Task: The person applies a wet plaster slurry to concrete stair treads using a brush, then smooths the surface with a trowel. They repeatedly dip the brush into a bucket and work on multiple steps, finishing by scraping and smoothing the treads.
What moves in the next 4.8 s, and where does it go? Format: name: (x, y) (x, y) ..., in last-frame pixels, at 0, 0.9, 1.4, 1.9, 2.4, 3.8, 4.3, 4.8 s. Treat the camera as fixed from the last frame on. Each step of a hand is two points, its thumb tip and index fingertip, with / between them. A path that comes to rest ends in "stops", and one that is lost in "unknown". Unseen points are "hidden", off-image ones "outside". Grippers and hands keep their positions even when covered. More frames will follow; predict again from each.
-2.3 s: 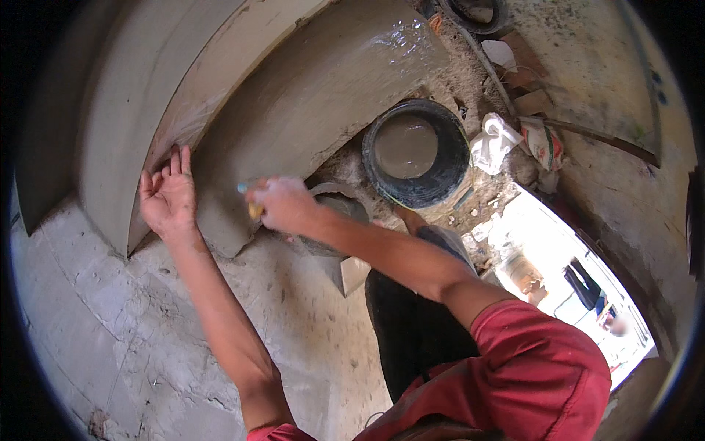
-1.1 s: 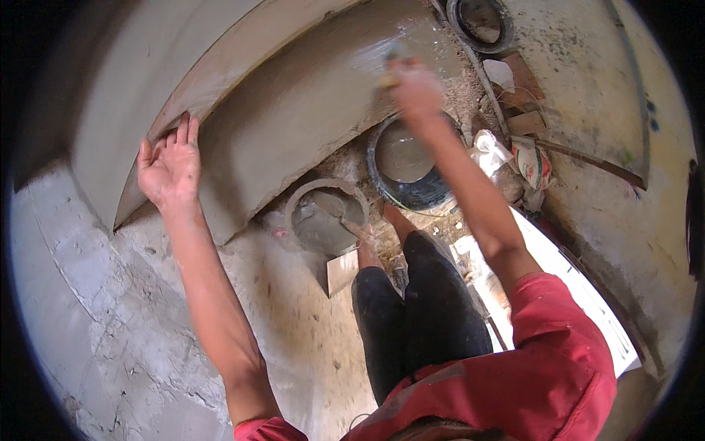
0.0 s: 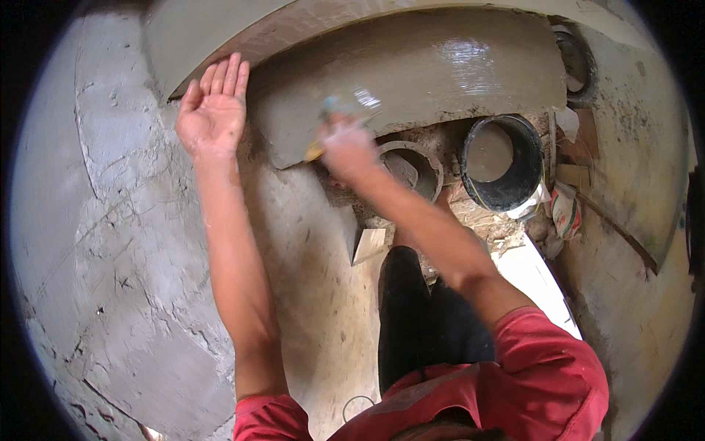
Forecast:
wide brush with yellow handle: (328, 116) (497, 155) (295, 150) (288, 113) (321, 96) (504, 155) (441, 126) (326, 61)
left hand: (194, 84)/(214, 64) (184, 94)/(195, 79) (187, 89)/(199, 73) (187, 83)/(203, 68) (187, 84)/(202, 68) (180, 96)/(194, 79) (179, 91)/(196, 78) (183, 89)/(202, 71)
right hand: (334, 145)/(329, 132) (496, 159)/(500, 155) (307, 148)/(311, 142) (291, 113)/(295, 110) (312, 109)/(319, 103) (499, 161)/(504, 158) (450, 137)/(452, 129) (315, 64)/(317, 61)

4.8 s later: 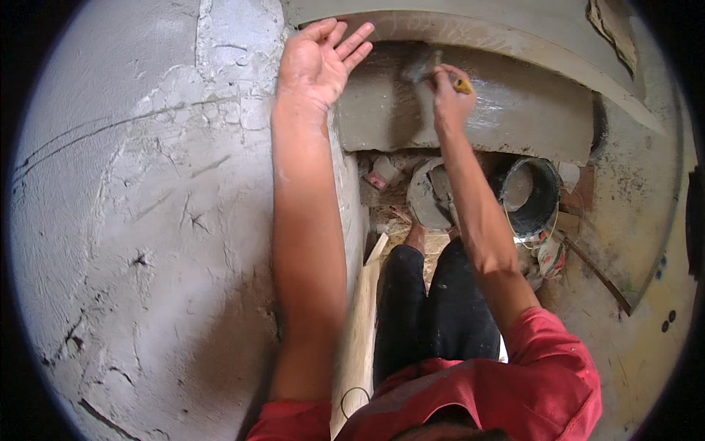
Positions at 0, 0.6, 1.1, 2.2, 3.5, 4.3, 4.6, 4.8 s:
wide brush with yellow handle: (434, 68) (380, 76) (570, 109) (543, 193) (517, 101) (385, 74) (423, 78) (403, 71)
left hand: (328, 24)/(337, 20) (336, 32)/(328, 25) (346, 33)/(330, 25) (441, 34)/(412, 22) (393, 30)/(376, 29) (366, 27)/(365, 26) (353, 30)/(348, 30) (357, 36)/(354, 37)
right hand: (425, 67)/(425, 64) (391, 69)/(393, 69) (558, 106)/(562, 104) (542, 196)/(543, 196) (505, 107)/(504, 94) (378, 72)/(375, 71) (420, 82)/(419, 82) (394, 65)/(396, 66)

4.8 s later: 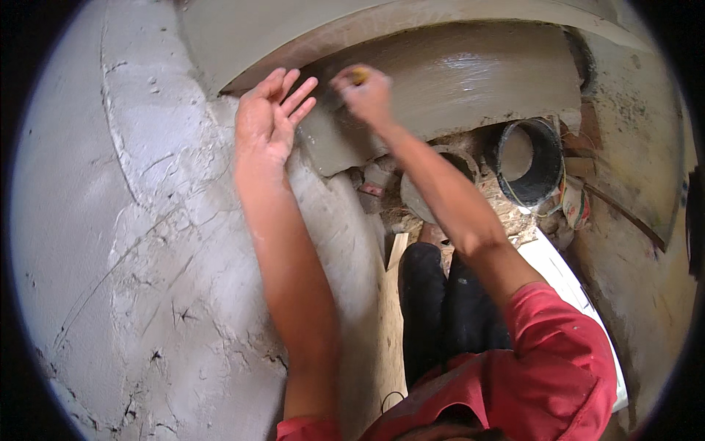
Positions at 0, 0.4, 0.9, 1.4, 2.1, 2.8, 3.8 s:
wide brush with yellow handle: (348, 82) (332, 136) (335, 91) (421, 59) (350, 134) (500, 104) (556, 134)
left hand: (276, 77)/(281, 73) (267, 78)/(271, 74) (270, 81)/(274, 76) (280, 72)/(285, 68) (318, 48)/(299, 52) (358, 35)/(319, 35) (415, 30)/(368, 21)
right hand: (336, 80)/(341, 79) (338, 134)/(341, 130) (335, 96)/(339, 93) (421, 51)/(422, 49) (366, 144)/(364, 138) (500, 126)/(498, 114) (556, 142)/(556, 138)

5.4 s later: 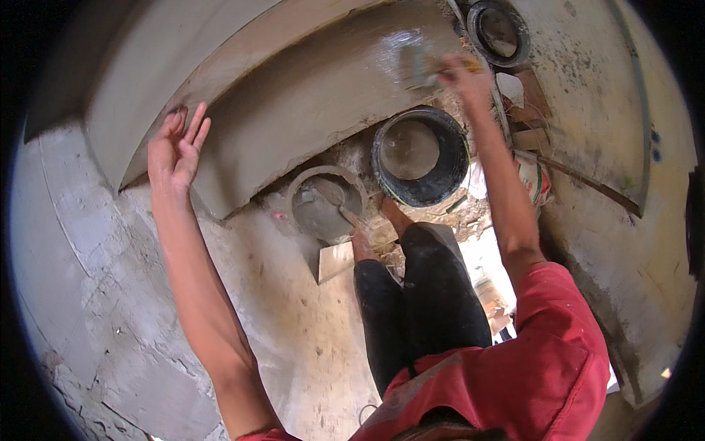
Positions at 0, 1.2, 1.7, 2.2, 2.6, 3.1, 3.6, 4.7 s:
wide brush with yellow handle: (434, 67) (277, 167) (210, 213) (207, 165) (351, 96) (354, 101) (408, 153) (411, 156)
left hand: (178, 116)/(173, 113) (144, 165)/(151, 152) (139, 165)/(151, 151) (141, 165)/(149, 155) (146, 163)/(154, 152) (161, 145)/(170, 134) (192, 137)/(193, 129) (210, 170)/(204, 159)
right hand: (442, 58)/(443, 58) (281, 164)/(288, 162) (214, 215)/(221, 206) (210, 171)/(217, 166) (363, 117)/(372, 109) (368, 120)/(374, 108) (408, 157)/(414, 154) (407, 165)/(410, 156)

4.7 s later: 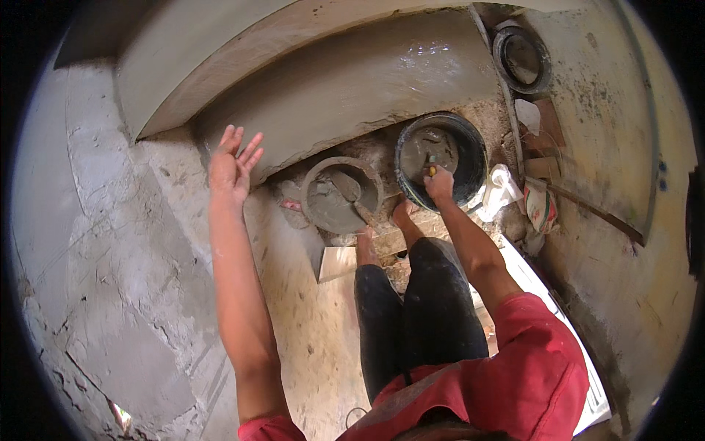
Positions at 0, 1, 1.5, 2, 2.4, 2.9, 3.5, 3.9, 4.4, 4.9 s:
wide brush with yellow handle: (430, 163) (455, 157) (439, 141) (393, 101) (436, 166) (399, 82) (429, 167) (469, 49) (436, 166) (347, 132)
left hand: (236, 135)/(231, 127) (233, 100)/(230, 95) (232, 85)/(224, 84) (218, 93)/(210, 92) (228, 88)/(218, 86) (235, 76)/(224, 78) (243, 80)/(229, 80) (241, 78)/(228, 77) (215, 100)/(207, 97) (190, 115)/(190, 107)
right hand: (425, 171)/(429, 164) (462, 160)/(463, 156) (441, 147)/(440, 141) (395, 121)/(398, 112) (432, 168)/(436, 166) (409, 94)/(410, 87) (424, 164)/(429, 164) (476, 60)/(475, 55) (430, 169)/(436, 165) (354, 150)/(355, 138)

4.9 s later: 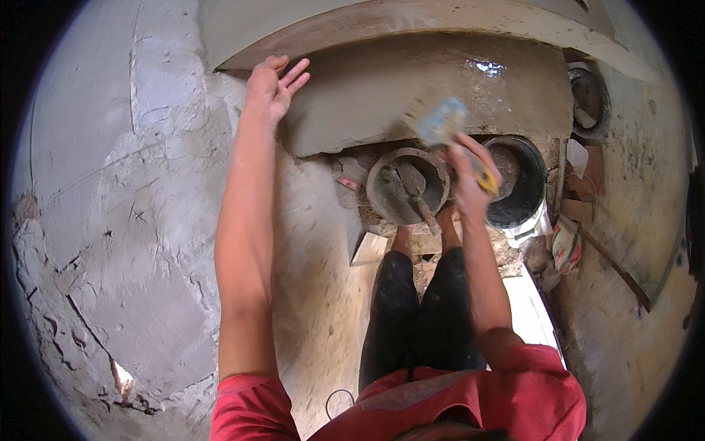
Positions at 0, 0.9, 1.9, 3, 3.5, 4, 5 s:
wide brush with yellow handle: (452, 130) (506, 166) (506, 181) (403, 89) (472, 78) (484, 65) (311, 92)
right hand: (455, 149)/(457, 138) (508, 172)/(509, 167) (504, 179)/(508, 184) (412, 89)/(414, 83) (472, 98)/(476, 96) (482, 56)/(486, 57) (308, 92)/(315, 92)

